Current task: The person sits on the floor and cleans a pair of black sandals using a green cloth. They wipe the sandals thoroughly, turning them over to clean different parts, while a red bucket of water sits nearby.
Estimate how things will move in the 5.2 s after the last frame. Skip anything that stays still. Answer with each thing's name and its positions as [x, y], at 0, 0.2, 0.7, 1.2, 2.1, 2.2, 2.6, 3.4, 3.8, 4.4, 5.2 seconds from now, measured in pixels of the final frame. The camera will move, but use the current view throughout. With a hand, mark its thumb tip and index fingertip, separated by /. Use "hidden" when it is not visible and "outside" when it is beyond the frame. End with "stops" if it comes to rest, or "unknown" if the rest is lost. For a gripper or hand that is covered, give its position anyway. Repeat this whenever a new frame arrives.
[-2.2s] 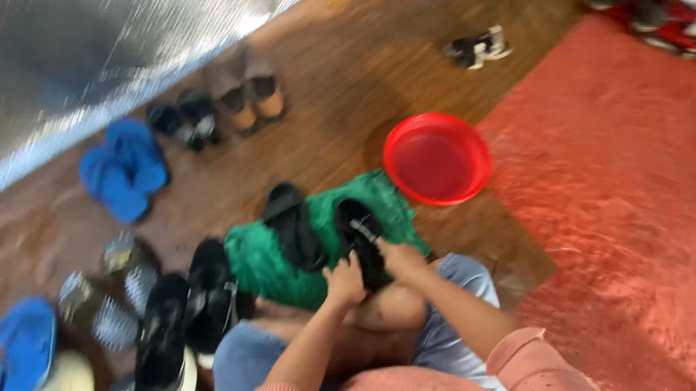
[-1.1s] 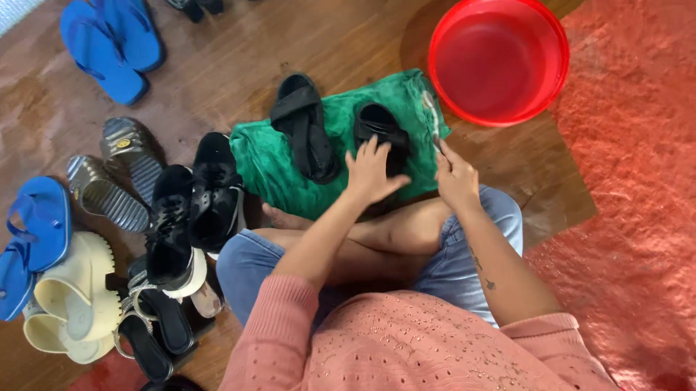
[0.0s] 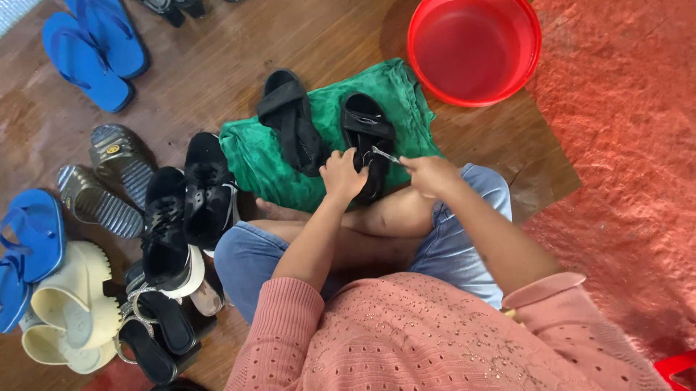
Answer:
toothbrush: [400, 161] [408, 145] [393, 148] [380, 156] [402, 142] [378, 160] [375, 162] [396, 151] [390, 140] [385, 128] [397, 128]
left hand: [366, 169]/[353, 150] [371, 169]/[357, 151] [362, 150]/[359, 150] [368, 156]/[365, 155] [374, 168]/[368, 163] [372, 169]/[366, 165] [378, 174]/[371, 167] [383, 201]/[372, 180] [374, 198]/[369, 176] [357, 186]/[367, 170] [362, 187]/[371, 171]
right hand: [412, 169]/[399, 161] [422, 156]/[410, 144] [401, 161]/[387, 145] [396, 169]/[384, 155] [406, 152]/[394, 135] [393, 174]/[377, 159] [392, 172]/[381, 164] [402, 162]/[399, 154] [394, 150]/[392, 136] [396, 140]/[382, 123] [410, 139]/[400, 125]

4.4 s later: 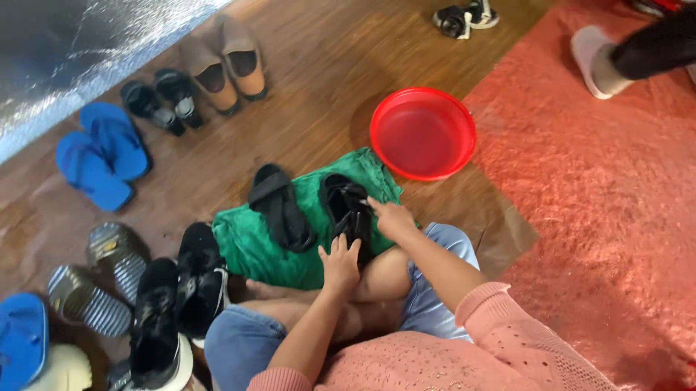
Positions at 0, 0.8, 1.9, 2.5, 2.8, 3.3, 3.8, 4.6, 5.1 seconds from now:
toothbrush: [371, 204] [381, 203] [379, 215] [379, 228] [380, 213] [382, 231] [387, 214] [384, 209] [377, 210]
right hand: [381, 214]/[367, 200] [393, 212]/[383, 200] [390, 223]/[383, 216] [384, 237]/[381, 239] [389, 222]/[385, 218] [387, 237]/[386, 238] [399, 223]/[397, 224] [394, 214]/[387, 213] [380, 216]/[376, 210]

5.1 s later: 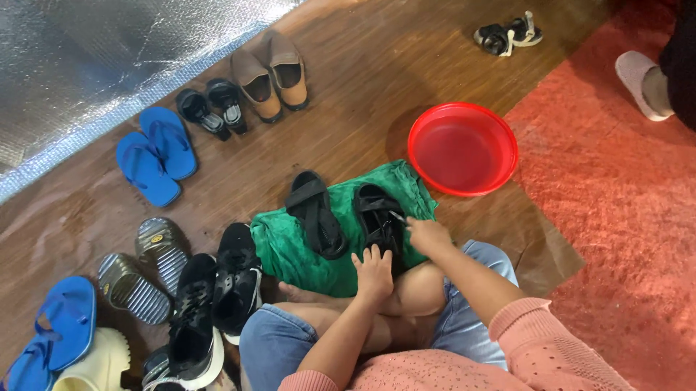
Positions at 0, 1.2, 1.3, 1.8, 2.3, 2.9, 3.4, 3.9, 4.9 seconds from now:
toothbrush: [406, 222] [382, 232] [380, 233] [415, 232] [461, 217] [476, 232] [489, 245] stops
left hand: [381, 271]/[388, 257] [389, 271]/[390, 251] [386, 267]/[389, 250] [382, 271]/[391, 254] [390, 276]/[387, 255] [397, 274]/[377, 245] [401, 265]/[382, 234] [400, 273]/[389, 245] [400, 276]/[389, 243]
right hand: [408, 228]/[404, 221] [396, 241]/[389, 229] [394, 242]/[386, 230] [429, 237]/[427, 233] [474, 223]/[475, 226] [436, 212]/[441, 204] [411, 224]/[416, 220] [359, 214]/[358, 198] [354, 205]/[368, 180]

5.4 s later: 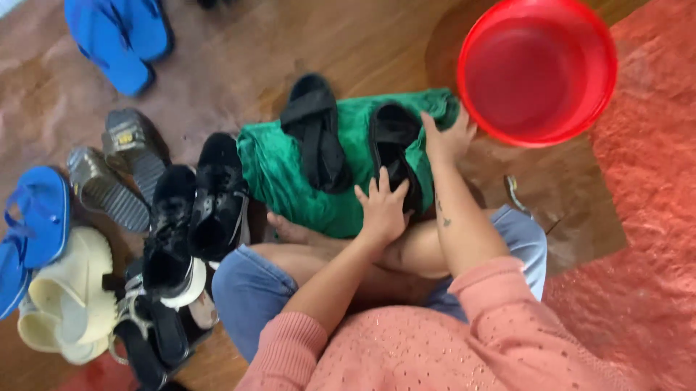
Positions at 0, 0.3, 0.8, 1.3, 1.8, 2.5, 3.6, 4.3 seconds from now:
left hand: [410, 216]/[406, 183] [402, 199]/[397, 187] [411, 216]/[408, 204] [408, 216]/[405, 204] [405, 209]/[404, 203] [402, 211]/[402, 203] [405, 213]/[405, 206] [408, 215]/[408, 209]
right hand: [423, 117]/[462, 103] [442, 121]/[450, 120] [368, 153]/[368, 132] [366, 132]/[369, 127] [386, 140]/[391, 135] [385, 146]/[390, 141] [406, 108]/[408, 108] [405, 134]/[412, 135]

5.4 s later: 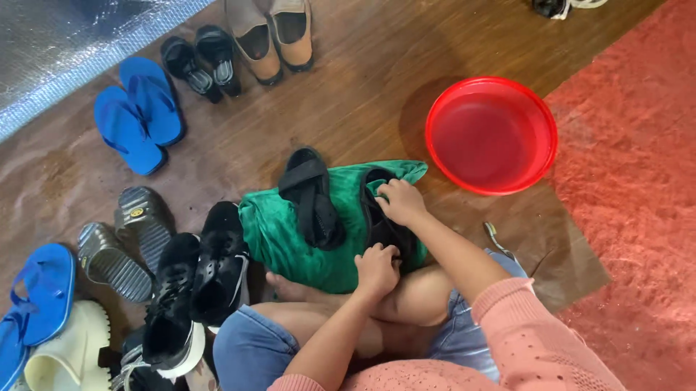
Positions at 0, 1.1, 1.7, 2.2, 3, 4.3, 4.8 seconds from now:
left hand: [398, 261]/[398, 257] [400, 262]/[400, 257] [388, 224]/[386, 206] [382, 188]/[385, 188] [381, 205]/[388, 196] [401, 195]/[386, 186] [395, 198]/[383, 187]
right hand: [378, 199]/[381, 194] [387, 203]/[392, 202] [454, 187]/[449, 193] [451, 178]/[451, 182] [393, 212]/[392, 204] [381, 241]/[381, 222] [381, 240]/[378, 230]

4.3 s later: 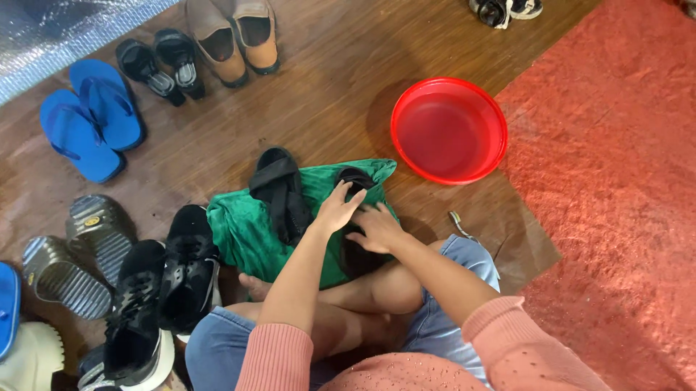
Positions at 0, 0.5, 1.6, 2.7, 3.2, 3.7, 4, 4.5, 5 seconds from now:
black strappy sandal: [357, 222] [356, 221] [362, 213] [345, 216] [350, 219] [351, 219] [347, 214] [348, 211] [351, 207]
green cloth: [306, 222] [307, 223] [313, 217] [302, 220] [302, 222] [302, 219] [304, 214] [304, 213] [315, 196]
left hand: [365, 191]/[351, 184] [360, 193]/[348, 185] [350, 212]/[344, 204] [332, 190]/[328, 188] [333, 193]/[329, 193] [332, 192]/[329, 193] [331, 191]/[330, 192] [330, 191]/[328, 191] [345, 205]/[341, 193]
right hand: [349, 237]/[348, 219] [349, 236]/[345, 227] [408, 185]/[412, 182] [326, 209]/[340, 201] [319, 222]/[341, 196] [326, 223]/[342, 201] [324, 239]/[341, 198] [323, 239]/[341, 195] [341, 240]/[350, 204]

